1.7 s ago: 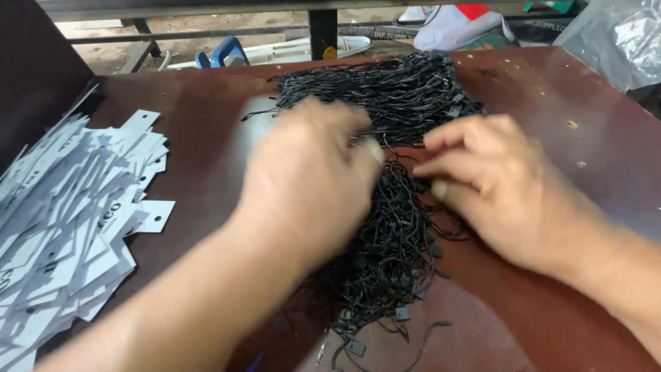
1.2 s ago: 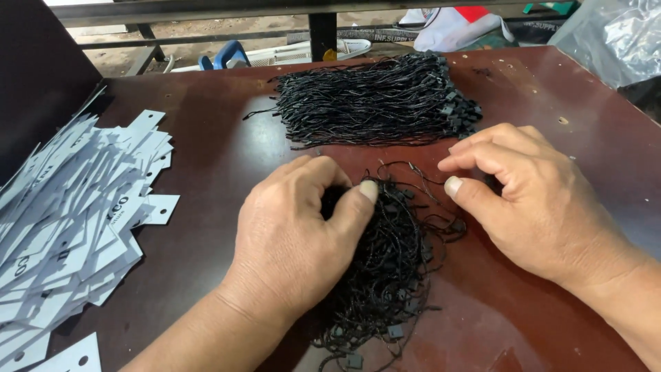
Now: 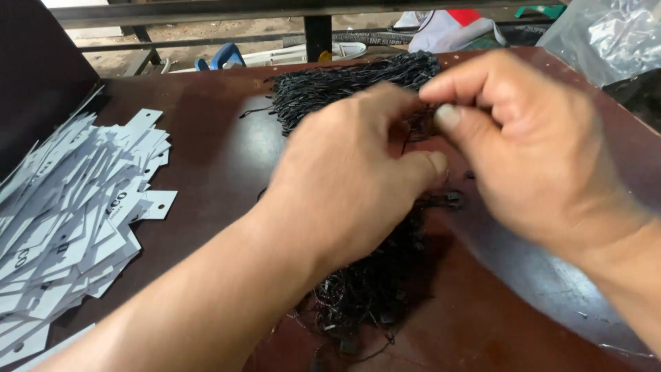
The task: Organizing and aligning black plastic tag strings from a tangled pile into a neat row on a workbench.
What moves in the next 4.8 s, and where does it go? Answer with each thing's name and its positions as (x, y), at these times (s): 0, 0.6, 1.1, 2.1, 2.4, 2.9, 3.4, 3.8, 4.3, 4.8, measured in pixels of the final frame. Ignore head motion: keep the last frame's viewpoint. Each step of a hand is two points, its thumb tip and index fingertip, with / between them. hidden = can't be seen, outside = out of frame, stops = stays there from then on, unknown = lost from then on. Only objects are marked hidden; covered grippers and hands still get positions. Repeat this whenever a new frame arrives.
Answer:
tangled pile of black tag strings: (356, 258) (356, 258) (356, 258) (362, 247) (360, 238) (358, 246) (362, 249) (365, 238) stops
black tag string: (413, 129) (383, 95) (376, 100) hidden hidden hidden hidden hidden hidden hidden
black tag string: hidden hidden hidden hidden hidden hidden hidden hidden (391, 163) (409, 153)
left hand: (431, 152)/(409, 112) (293, 97)/(287, 113) (297, 103)/(298, 116) (385, 207)/(372, 175) (354, 165)/(348, 161) (364, 178)/(363, 170) (371, 188)/(383, 175) (358, 178)/(371, 166) (358, 178)/(367, 169) (374, 159)/(367, 164)
right hand: (449, 114)/(438, 97) (482, 84)/(481, 86) (464, 90)/(460, 87) (417, 169)/(403, 160) (404, 185)/(391, 161) (387, 187)/(380, 159) (398, 177)/(396, 178) (402, 169)/(395, 169) (417, 161)/(412, 161) (441, 146)/(431, 138)

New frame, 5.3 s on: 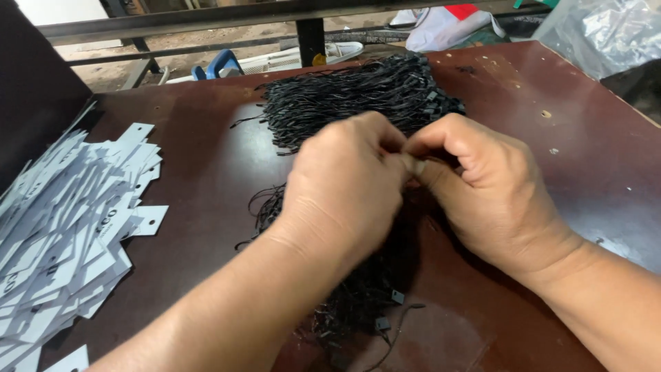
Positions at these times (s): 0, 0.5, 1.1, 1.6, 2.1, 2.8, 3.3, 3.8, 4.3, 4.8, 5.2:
black tag string: (407, 158) (388, 159) (396, 161) (400, 158) (409, 149) (420, 126) (409, 115) (369, 93) (361, 99) hidden hidden
left hand: (412, 163)/(408, 161) (378, 160)/(381, 174) (385, 168)/(392, 182) (406, 172)/(400, 157) (382, 177)/(383, 188) (372, 142)/(358, 160) (349, 130)/(331, 142) (266, 111)/(278, 119) (282, 113)/(284, 120) (259, 107)/(272, 100) (325, 140)/(328, 128)
right hand: (416, 165)/(410, 157) (436, 137)/(422, 113) (408, 156)/(409, 160) (419, 146)/(412, 161) (456, 125)/(444, 125) (484, 115)/(473, 112) (491, 114)/(480, 111) (466, 82)/(460, 81) (446, 83)/(436, 79) (479, 53)/(466, 46) (421, 180)/(424, 105)

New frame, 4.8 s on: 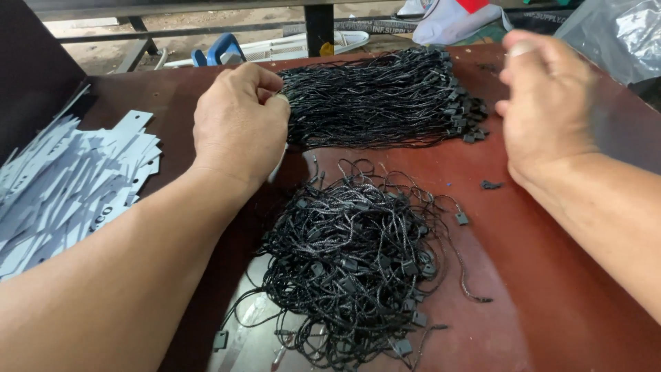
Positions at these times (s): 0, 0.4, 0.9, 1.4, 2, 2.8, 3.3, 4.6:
black tag string: hidden hidden hidden hidden (397, 193) (428, 184) (427, 185) (483, 119)
left hand: (269, 101)/(283, 93) (348, 144)/(349, 129) (369, 195)/(373, 181) (347, 214)/(366, 195) (301, 174)/(314, 149) (412, 188)/(417, 192) (370, 126)/(367, 148) (416, 173)/(394, 193)
right hand: (515, 51)/(498, 42) (453, 193)/(459, 108) (430, 217)/(405, 176) (407, 206)/(382, 194) (419, 198)/(414, 202) (442, 195)/(440, 183) (466, 162)/(450, 148) (536, 79)/(546, 76)

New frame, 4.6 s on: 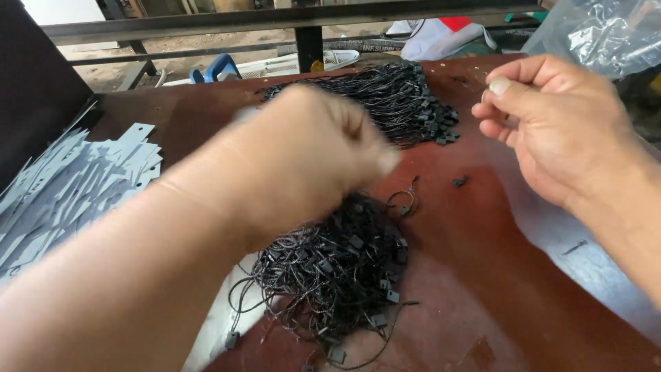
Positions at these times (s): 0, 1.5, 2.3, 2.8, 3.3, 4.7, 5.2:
black tag string: (439, 119) (359, 100) hidden hidden hidden hidden hidden
black tag string: hidden hidden (398, 178) (405, 177) (400, 123) (368, 128) (360, 106)
left hand: (380, 162)/(362, 179) (260, 111)/(269, 110) (345, 186)/(356, 184) (362, 152)/(365, 180) (356, 141)/(351, 161) (283, 135)/(275, 149) (286, 117)/(287, 125)
right hand: (487, 86)/(494, 83) (444, 92)/(439, 75) (424, 159)/(419, 157) (445, 142)/(429, 128) (441, 107)/(434, 124) (455, 115)/(460, 119) (437, 94)/(438, 97)

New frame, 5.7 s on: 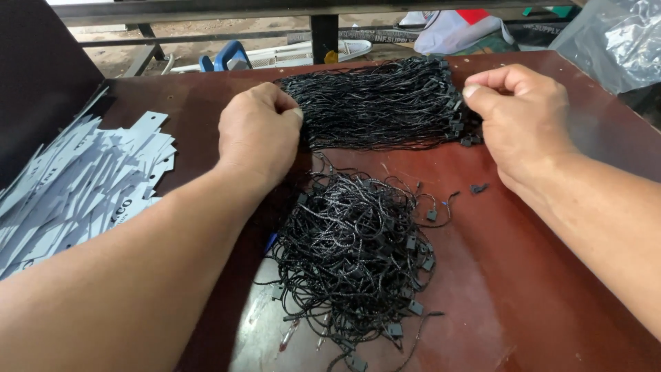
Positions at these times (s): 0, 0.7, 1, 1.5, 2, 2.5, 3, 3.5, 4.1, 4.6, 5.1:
black tag string: hidden hidden hidden (352, 188) (380, 190) (427, 138) (409, 151) (386, 96) hidden hidden hidden
black tag string: hidden hidden hidden hidden hidden hidden hidden hidden (343, 172) (343, 169) (358, 112)
left hand: (291, 112)/(297, 117) (289, 180)/(311, 173) (290, 232)/(316, 229) (300, 205)/(319, 195) (302, 216)/(316, 213) (402, 164)/(399, 189) (307, 183)/(305, 201) (289, 100)/(293, 108) (283, 112)/(297, 99) (338, 157)/(325, 161) (293, 60)/(296, 76)
right hand: (470, 93)/(466, 88) (412, 207)/(391, 203) (415, 197)/(385, 189) (364, 180)/(354, 177) (414, 175)/(414, 187) (446, 128)/(449, 117) (506, 134)/(500, 140) (483, 96)/(478, 97) (468, 86)/(462, 71) (428, 141)/(420, 135) (396, 140)/(393, 155)

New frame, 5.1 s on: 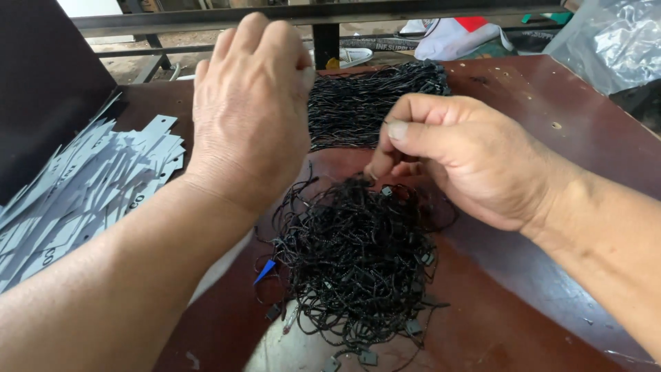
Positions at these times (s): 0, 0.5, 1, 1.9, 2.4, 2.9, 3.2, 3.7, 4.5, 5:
black tag string: (351, 109) (342, 110) (376, 129) (362, 131) (393, 120) (339, 79) (392, 95) (374, 104) (389, 121) (382, 91)
left hand: (290, 61)/(294, 76) (252, 44)/(265, 61) (282, 100)/(299, 120) (267, 123)/(281, 133) (354, 96)/(370, 92) (221, 16)/outside (371, 78)/(395, 71) (285, 113)/(286, 106) (296, 128)/(303, 143) (281, 92)/(285, 115)
right hand: (387, 133)/(384, 148) (408, 176)/(395, 169) (462, 154)/(448, 153) (449, 141)/(443, 142) (424, 150)/(408, 116) (451, 147)/(433, 145) (393, 134)/(378, 79) (462, 104)/(441, 102) (488, 109)/(482, 111) (491, 86)/(491, 84)

